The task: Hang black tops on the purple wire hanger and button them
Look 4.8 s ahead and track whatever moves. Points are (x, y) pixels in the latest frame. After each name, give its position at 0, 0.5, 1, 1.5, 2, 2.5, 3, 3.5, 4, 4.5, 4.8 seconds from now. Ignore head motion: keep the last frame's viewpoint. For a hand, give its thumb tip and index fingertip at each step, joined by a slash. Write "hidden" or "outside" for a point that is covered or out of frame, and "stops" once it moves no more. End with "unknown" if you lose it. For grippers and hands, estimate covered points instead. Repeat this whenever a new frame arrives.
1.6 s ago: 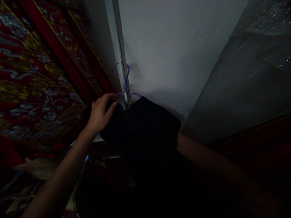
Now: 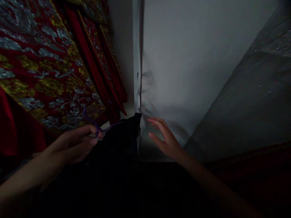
black top: (133, 148) (115, 154) (137, 149) (137, 146) (141, 144) stops
purple wire hanger: (132, 105) (114, 116) (137, 102) stops
right hand: (149, 135)/(146, 123) (159, 103)/(158, 109) (183, 111)/(178, 114) (180, 110)/(176, 113) (150, 164)/(150, 157) (145, 163)/(145, 167) (146, 162)/(144, 161) (146, 162)/(144, 164) (145, 162)/(144, 166) (148, 138)/(145, 133) (144, 117)/(143, 121)

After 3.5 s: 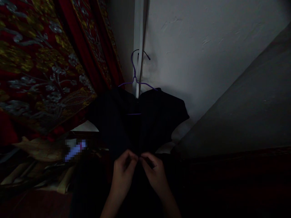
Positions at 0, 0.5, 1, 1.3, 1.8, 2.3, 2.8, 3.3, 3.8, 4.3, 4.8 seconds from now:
black top: (138, 138) (138, 138) (135, 137) (137, 139) (138, 139) (149, 141) (150, 148) (116, 154) (116, 177) (133, 188) (146, 185)
left hand: (138, 156)/(137, 163) (139, 117)/(139, 120) (141, 111)/(138, 118) (139, 111)/(137, 119) (139, 123)/(138, 127) (134, 115)/(128, 112) (125, 101)/(125, 99) (85, 103)/(85, 102) (109, 142)/(109, 141) (134, 159)/(141, 156) (130, 183)/(137, 176)
right hand: (141, 158)/(138, 159) (139, 157)/(138, 161) (144, 133)/(142, 127) (141, 108)/(140, 113) (151, 93)/(148, 99) (219, 102)/(217, 107) (193, 135)/(194, 136) (149, 143)/(146, 142) (117, 167)/(121, 148) (138, 164)/(139, 154) (144, 162)/(140, 171)

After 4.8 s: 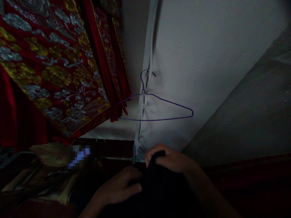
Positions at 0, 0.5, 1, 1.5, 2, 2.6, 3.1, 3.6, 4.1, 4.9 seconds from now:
black top: (157, 188) (150, 171) (137, 165) (140, 159) (141, 158) (129, 159) (140, 153) (139, 148) (148, 146) (148, 145)
left hand: (141, 187)/(146, 181) (122, 157)/(124, 161) (109, 153)/(109, 155) (104, 127)/(105, 133) (104, 130)/(106, 130) (97, 123)/(101, 120) (122, 107)/(126, 106) (119, 106)/(122, 105) (115, 105)/(116, 99) (114, 108)/(117, 106)
right hand: (156, 165)/(153, 173) (159, 126)/(151, 127) (159, 123)/(152, 119) (162, 124)/(155, 123) (164, 126)/(157, 125) (155, 126)/(151, 126) (176, 125)/(170, 121) (170, 111)/(170, 112) (181, 110)/(177, 114) (187, 117)/(172, 116)

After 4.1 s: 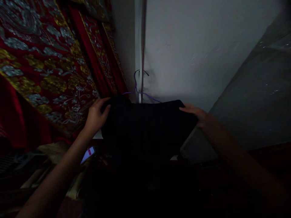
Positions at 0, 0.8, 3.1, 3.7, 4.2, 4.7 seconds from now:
black top: (143, 142) (144, 142) (142, 138) (137, 144) (127, 144) (128, 145)
purple wire hanger: (138, 99) (137, 100) (161, 99) (142, 100) stops
left hand: (111, 106)/(112, 100) (110, 109)/(114, 106) (108, 128)/(118, 130) (117, 151)/(116, 148) (123, 172)/(118, 162) (125, 177)/(121, 167)
right hand: (174, 106)/(171, 111) (180, 113)/(168, 113) (175, 120)/(181, 102) (159, 128)/(170, 108) (145, 151)/(143, 150) (146, 155)/(144, 157)

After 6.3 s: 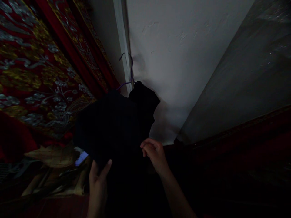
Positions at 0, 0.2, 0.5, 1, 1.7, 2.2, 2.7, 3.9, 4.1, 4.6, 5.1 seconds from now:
black top: (121, 138) (128, 136) (136, 134) (132, 135) (132, 134) (133, 132) (127, 131) (144, 168) (141, 165) (131, 157) (132, 153)
purple wire hanger: (131, 90) (130, 91) (130, 91) (130, 91) (130, 91) (130, 91) (130, 91) (130, 91) (130, 91) (130, 91) (138, 93)
right hand: (143, 145)/(141, 147) (140, 148)/(139, 151) (136, 149)/(136, 153) (141, 128)/(139, 133) (133, 109)/(133, 114) (134, 109)/(136, 114) (136, 142)/(136, 148) (143, 148)/(141, 150) (149, 134)/(143, 134) (137, 113)/(136, 110) (151, 111)/(151, 114)

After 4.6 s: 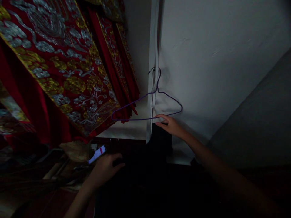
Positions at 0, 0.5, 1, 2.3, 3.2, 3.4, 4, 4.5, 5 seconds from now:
black top: (145, 168) (149, 165) (153, 163) (141, 152) (154, 144) (154, 142) (161, 149) (158, 142) (177, 141)
purple wire hanger: (155, 102) (167, 104) (171, 103) (166, 104) (166, 100) (163, 99) (157, 99) (158, 99) (190, 87)
left hand: (123, 164)/(124, 161) (122, 152)/(119, 142) (118, 140)/(114, 141) (114, 134)/(116, 134) (128, 109)/(131, 106) (121, 104)/(125, 100) (136, 96)/(137, 91) (137, 101)/(139, 97) (152, 88)/(152, 86)
right hand: (156, 123)/(154, 119) (173, 124)/(171, 126) (171, 123)/(172, 127) (169, 123)/(173, 128) (192, 119)/(192, 107) (200, 118)/(198, 118) unknown

